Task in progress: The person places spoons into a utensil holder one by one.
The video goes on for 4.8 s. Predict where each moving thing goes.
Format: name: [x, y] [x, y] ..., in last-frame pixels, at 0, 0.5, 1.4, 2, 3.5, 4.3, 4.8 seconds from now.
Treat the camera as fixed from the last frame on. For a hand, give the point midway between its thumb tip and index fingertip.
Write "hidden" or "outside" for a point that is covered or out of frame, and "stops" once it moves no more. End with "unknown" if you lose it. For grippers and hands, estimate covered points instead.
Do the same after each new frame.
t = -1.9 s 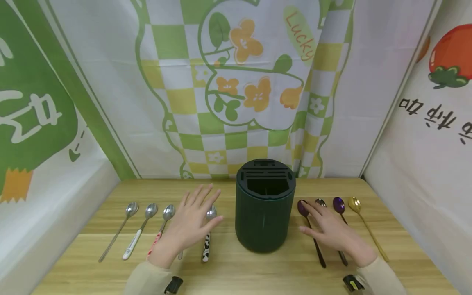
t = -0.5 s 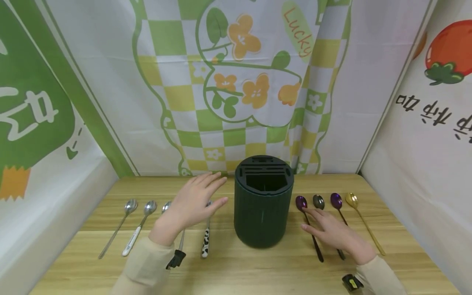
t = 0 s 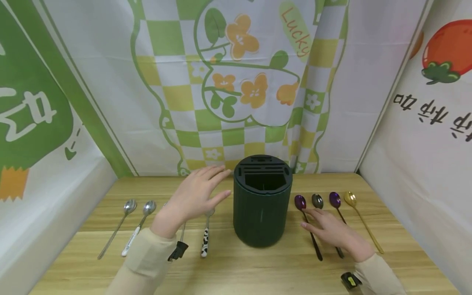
left hand: [225, 180] [231, 178] [240, 176] stops

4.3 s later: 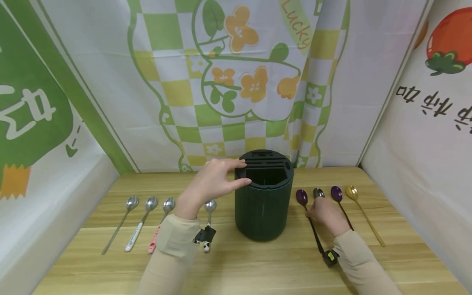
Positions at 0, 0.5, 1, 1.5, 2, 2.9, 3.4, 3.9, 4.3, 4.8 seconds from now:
dark purple long-handled spoon: [310, 220] [310, 220] [310, 220] [310, 219] [309, 219] [309, 214] [309, 207] [309, 200] [309, 196] [309, 186]
right hand: [302, 212] [302, 211] [301, 214] [301, 213] [302, 211] [300, 207] [300, 198] [300, 191] [300, 188] [301, 178]

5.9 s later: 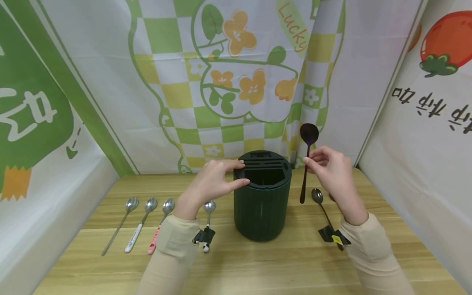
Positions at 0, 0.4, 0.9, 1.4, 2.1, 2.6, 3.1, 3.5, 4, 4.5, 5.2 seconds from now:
dark purple long-handled spoon: [306, 165] [305, 157] [302, 149] [302, 142] [296, 136] [287, 138] [283, 145] [285, 147] [286, 151] [285, 154] [283, 158]
right hand: [297, 158] [297, 152] [297, 145] [296, 137] [290, 131] [283, 131] [280, 136] [280, 138] [280, 143] [279, 146] [278, 150]

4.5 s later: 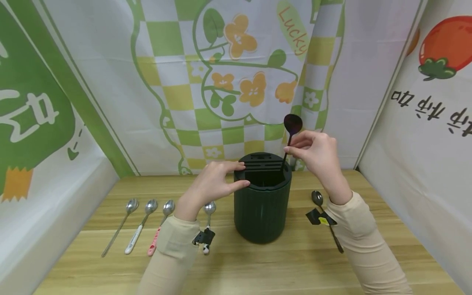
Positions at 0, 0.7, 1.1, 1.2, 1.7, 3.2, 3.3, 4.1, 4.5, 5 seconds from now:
dark purple long-handled spoon: [285, 155] [283, 159] [283, 162] [283, 163] [281, 166] [266, 178] stops
right hand: [280, 148] [278, 152] [277, 154] [277, 154] [276, 158] [283, 160] [289, 159] [299, 172] [305, 182] [309, 192]

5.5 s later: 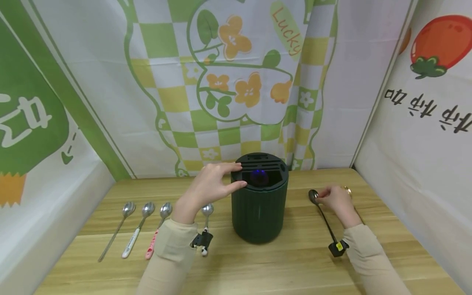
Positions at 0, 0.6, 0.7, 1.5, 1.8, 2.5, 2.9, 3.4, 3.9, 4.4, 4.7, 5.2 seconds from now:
black long-handled spoon: [324, 219] [324, 219] [324, 219] [324, 219] [325, 219] [324, 219] [323, 218] [322, 216] [321, 212] [321, 209] [320, 207] [319, 203]
right hand: [310, 198] [313, 202] [313, 203] [311, 207] [311, 208] [310, 210] [309, 209] [309, 206] [308, 202] [306, 197] [307, 196] [305, 192]

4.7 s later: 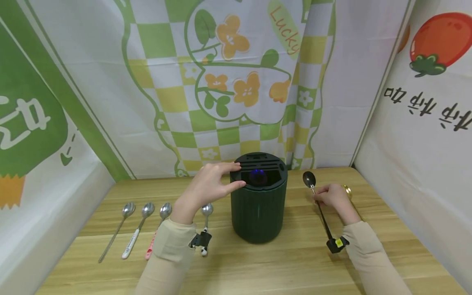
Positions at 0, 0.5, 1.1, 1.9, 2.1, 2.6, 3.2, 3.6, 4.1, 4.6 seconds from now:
black long-handled spoon: [319, 206] [318, 203] [316, 199] [314, 192] [313, 190] [312, 186] [312, 182] [312, 178] [310, 173] [308, 169]
right hand: [306, 195] [304, 191] [303, 187] [303, 181] [303, 180] [304, 175] [304, 170] [303, 167] [301, 163] [300, 158]

